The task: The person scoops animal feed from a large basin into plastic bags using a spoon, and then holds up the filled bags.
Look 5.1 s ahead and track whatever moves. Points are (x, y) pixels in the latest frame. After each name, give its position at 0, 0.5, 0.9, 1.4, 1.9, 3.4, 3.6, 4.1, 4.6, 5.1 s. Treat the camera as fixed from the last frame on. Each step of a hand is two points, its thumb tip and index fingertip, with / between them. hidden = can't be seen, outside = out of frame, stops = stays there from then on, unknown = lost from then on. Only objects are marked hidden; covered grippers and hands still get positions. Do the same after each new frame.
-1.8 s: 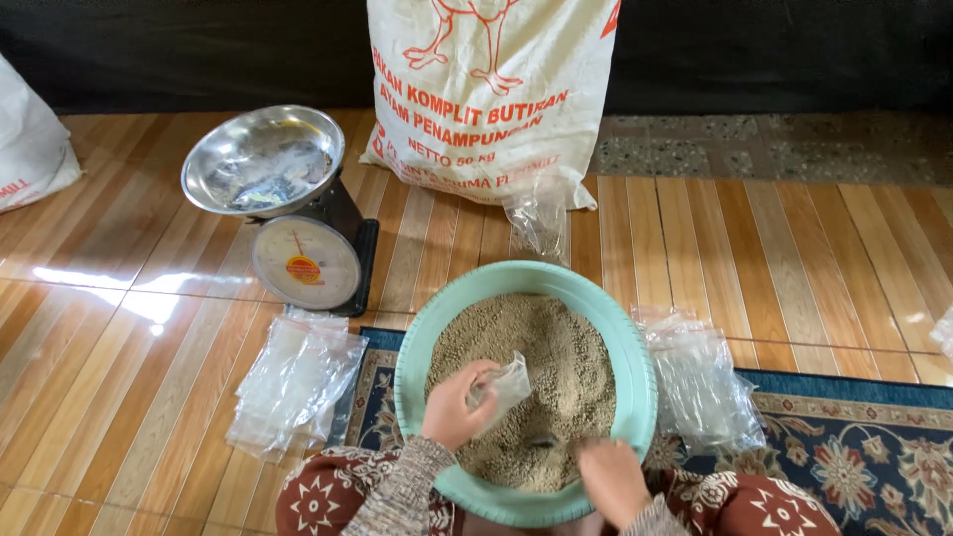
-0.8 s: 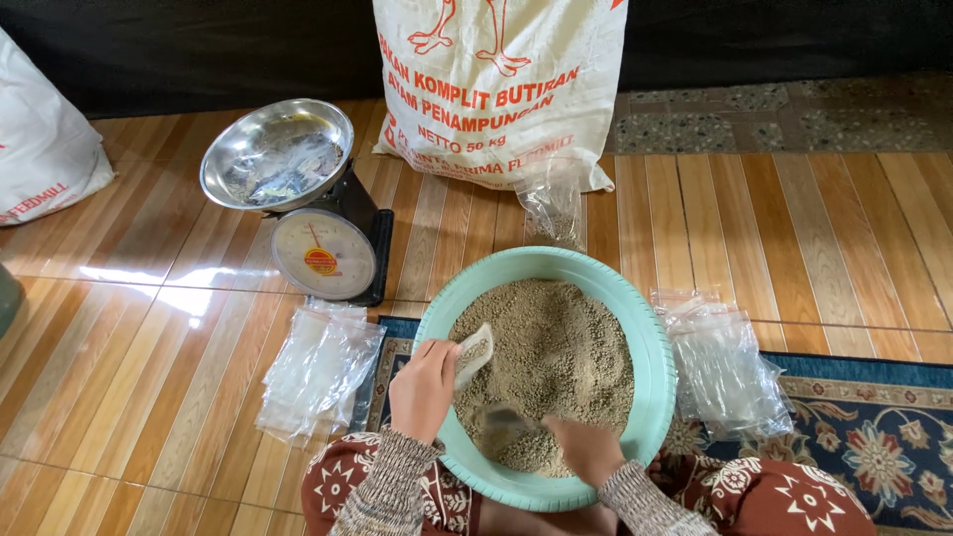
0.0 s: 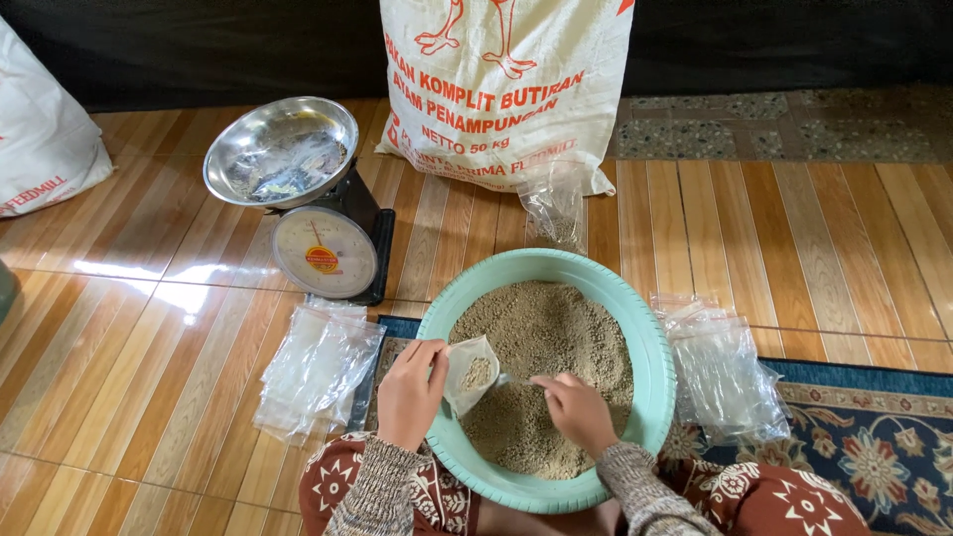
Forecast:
small clear plastic bag: (472, 374) (468, 366) (471, 370) (466, 366) (468, 370) (512, 414) (510, 413) (519, 409) (536, 429) (526, 403)
metal spoon: (520, 383) (544, 380) (534, 385) (511, 437) hidden (550, 373) (551, 372) (551, 400) (537, 391) (547, 372)
left hand: (445, 358)/(444, 348) (440, 348)/(440, 344) (440, 350)/(444, 347) (437, 349)/(440, 347) (441, 350)/(445, 348) (483, 400)/(484, 391) (488, 393)/(489, 382) (496, 388)/(487, 371) (518, 458)/(507, 434) (529, 429)/(512, 422)
right hand: (550, 389)/(531, 377) (565, 391)/(551, 381) (571, 414)/(550, 391) (539, 433)/(527, 433) (542, 427)/(531, 430) (565, 381)/(570, 393) (566, 380)/(580, 413) (552, 403)/(553, 409) (543, 407)/(551, 409) (552, 415)/(556, 404)

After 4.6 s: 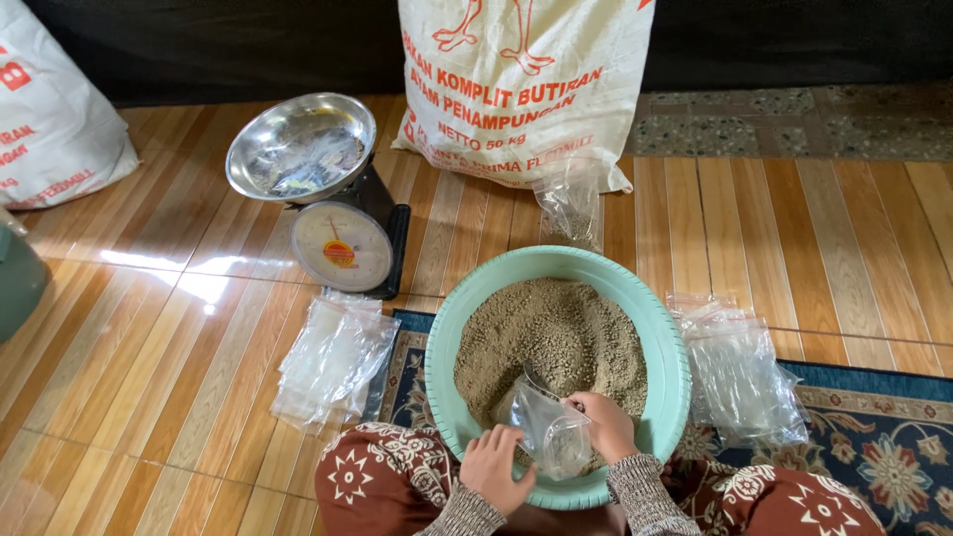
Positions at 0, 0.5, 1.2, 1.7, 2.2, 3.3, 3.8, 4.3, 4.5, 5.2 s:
small clear plastic bag: (549, 432) (540, 405) (521, 386) (518, 387) (516, 388) (520, 383) (519, 384) (517, 379) (511, 382) (511, 387)
metal spoon: (551, 393) (562, 375) (577, 350) (585, 373) (588, 355) (602, 377) (546, 398) (564, 372) (619, 344) (584, 389)
left hand: (532, 460)/(520, 435) (543, 431)/(526, 424) (502, 423)/(496, 418) (497, 424)/(492, 420) (495, 419)/(490, 412) (498, 414)/(494, 406) (500, 412)/(499, 405) (490, 407)/(487, 399) stops
right hand: (557, 410)/(566, 412) (566, 418)/(570, 407) (596, 387)/(591, 366) (594, 402)/(589, 377) (600, 363)/(594, 352) (656, 383)/(632, 383) (528, 394)/(526, 397) (567, 382)/(560, 368) (647, 382)/(641, 363) (592, 390)/(581, 383)

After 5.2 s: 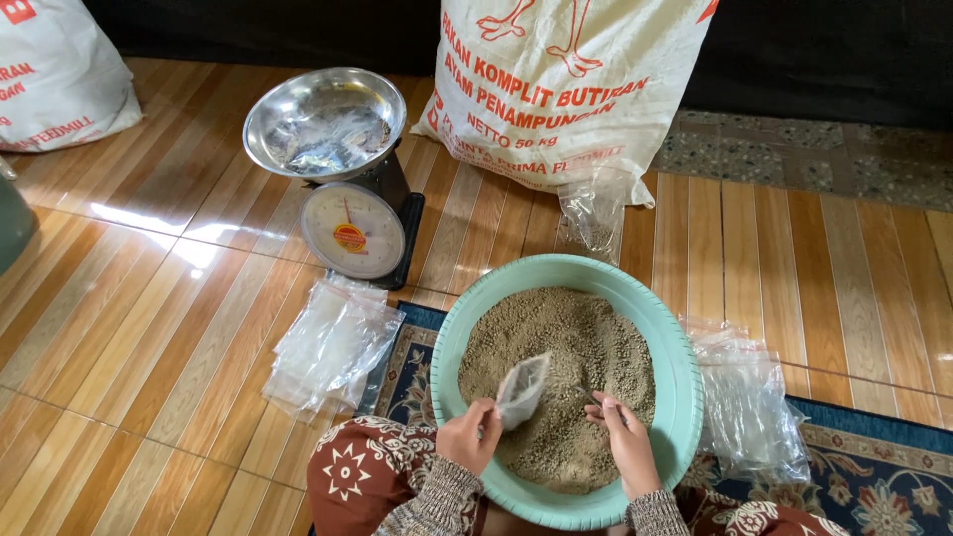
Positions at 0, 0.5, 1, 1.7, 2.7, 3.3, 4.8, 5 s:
metal spoon: (596, 400) (583, 386) (604, 387) (563, 424) (596, 375) (607, 371) (571, 399) (575, 399)
left hand: (496, 414)/(493, 406) (495, 415)/(493, 409) (496, 414)/(494, 406) (509, 423)/(510, 418) (497, 412)/(494, 404) stops
right hand: (606, 403)/(593, 394) (621, 407)/(604, 391) (642, 416)/(627, 403) (624, 424)/(593, 434) (611, 387)/(601, 374) (654, 388)/(629, 385) (623, 406)/(599, 418) (604, 416)/(593, 419)

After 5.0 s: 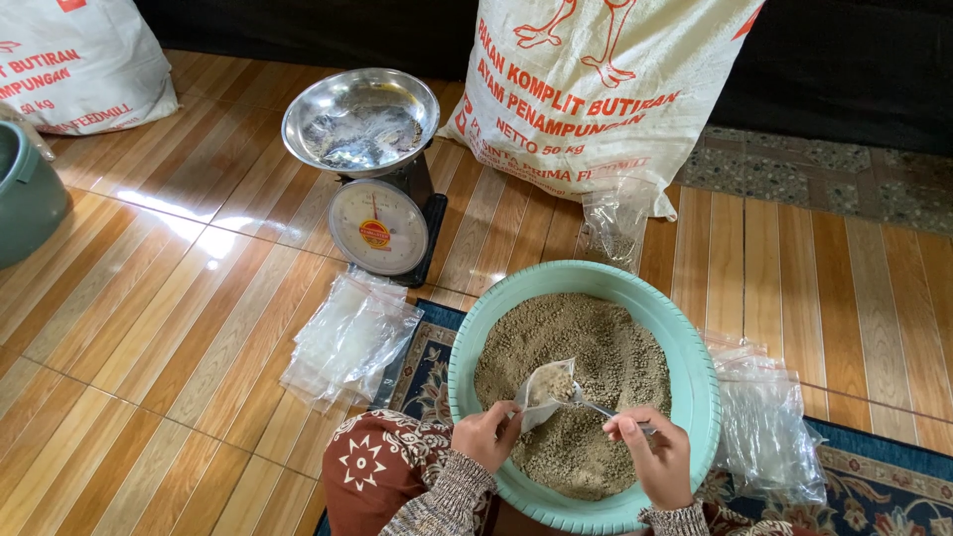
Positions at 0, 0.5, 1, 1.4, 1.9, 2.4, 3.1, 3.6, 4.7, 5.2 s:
small clear plastic bag: (545, 392) (543, 392) (542, 389) (541, 388) (543, 389) (542, 389) (542, 389) (542, 388) (540, 412) (543, 411)
metal spoon: (591, 405) (632, 395) (625, 397) (627, 404) (625, 403) (623, 404) (622, 402) (621, 402) (626, 392) (617, 402)
left hand: (517, 417)/(514, 405) (515, 414)/(512, 406) (513, 411)/(510, 404) (513, 410)/(510, 403) (514, 410)/(510, 403) (513, 411)/(511, 404) (514, 410)/(511, 404) (514, 410)/(510, 403) (515, 446)/(507, 449) (517, 443)/(513, 442)
right hand: (620, 424)/(609, 426) (720, 409)/(679, 409) (650, 428)/(644, 411) (642, 427)/(641, 413) (640, 427)/(641, 414) (637, 426)/(638, 411) (637, 425)/(636, 409) (637, 425)/(637, 411) (630, 439)/(623, 408) (620, 433)/(622, 402)

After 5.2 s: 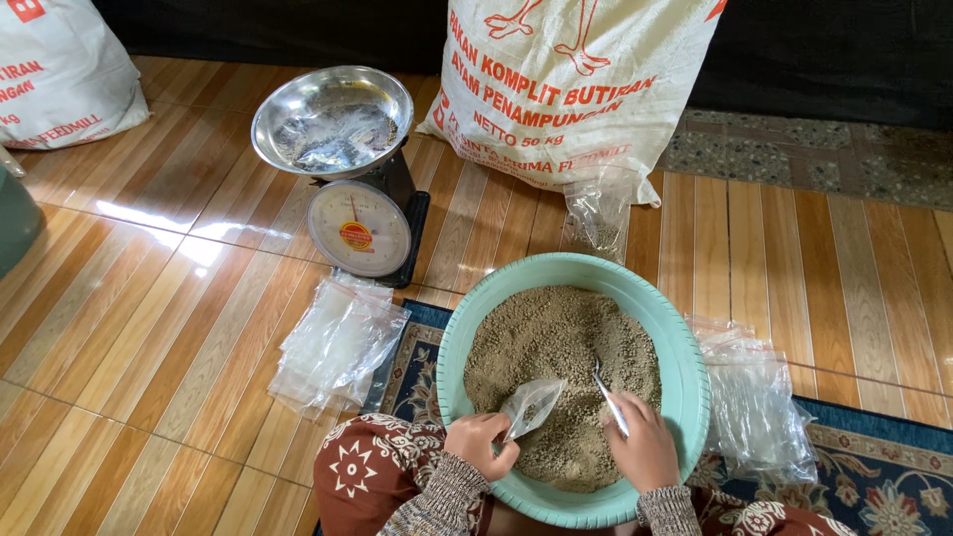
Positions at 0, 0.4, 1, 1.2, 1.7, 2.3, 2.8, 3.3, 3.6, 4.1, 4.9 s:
small clear plastic bag: (532, 406) (534, 406) (539, 398) (537, 411) (536, 410) (535, 423) (542, 431) (509, 413) (516, 401) (540, 416) (534, 415)
metal spoon: (606, 393) (610, 399) (610, 399) (610, 399) (610, 399) (604, 393) (606, 393) (621, 374) (621, 375) (624, 369) (589, 396)
left hand: (507, 440)/(503, 440) (518, 438)/(509, 441) (510, 424)/(507, 422) (524, 433)/(511, 423) (523, 426)/(513, 441) (516, 421)/(512, 434) (522, 433)/(511, 443) (487, 414)/(491, 419) (497, 400)/(503, 400) (528, 425)/(528, 436) (506, 424)/(513, 427)
right hand: (610, 424)/(612, 393) (556, 428)/(533, 419) (547, 429)/(544, 382) (549, 451)/(537, 393) (543, 443)/(546, 395) (607, 413)/(616, 400) (608, 415)/(615, 419) (630, 391)/(629, 371) (629, 392)/(628, 376) (647, 385)/(641, 373) (626, 398)/(612, 391)

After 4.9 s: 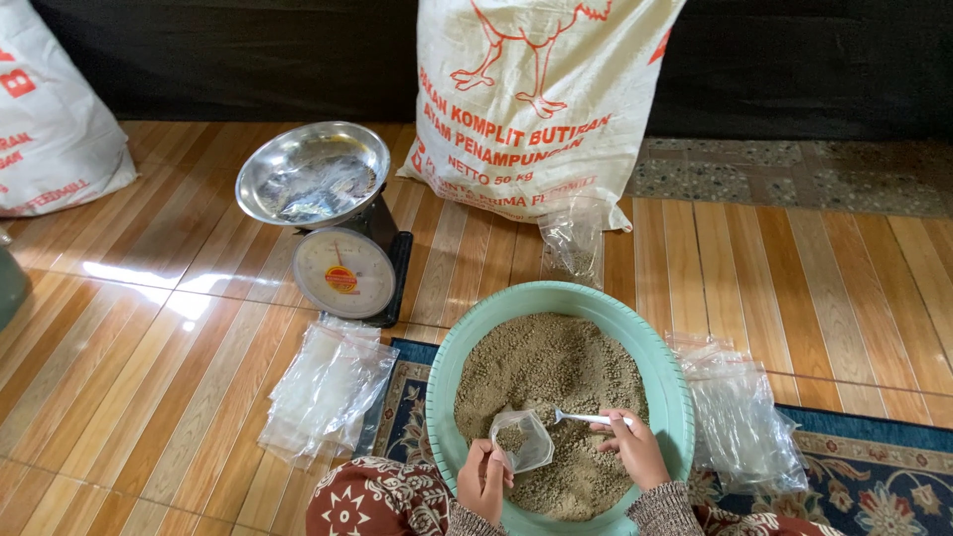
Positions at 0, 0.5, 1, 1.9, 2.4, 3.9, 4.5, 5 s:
metal spoon: (576, 417) (580, 407) (590, 420) (620, 432) (621, 432) (640, 438) (640, 479) (650, 481)
right hand: (612, 416)/(600, 410) (639, 407)/(615, 402) (654, 448)/(631, 436) (691, 461)/(672, 456) (692, 459)/(671, 456) (678, 461)/(669, 453) (679, 471)/(662, 475) (711, 467)/(687, 475)

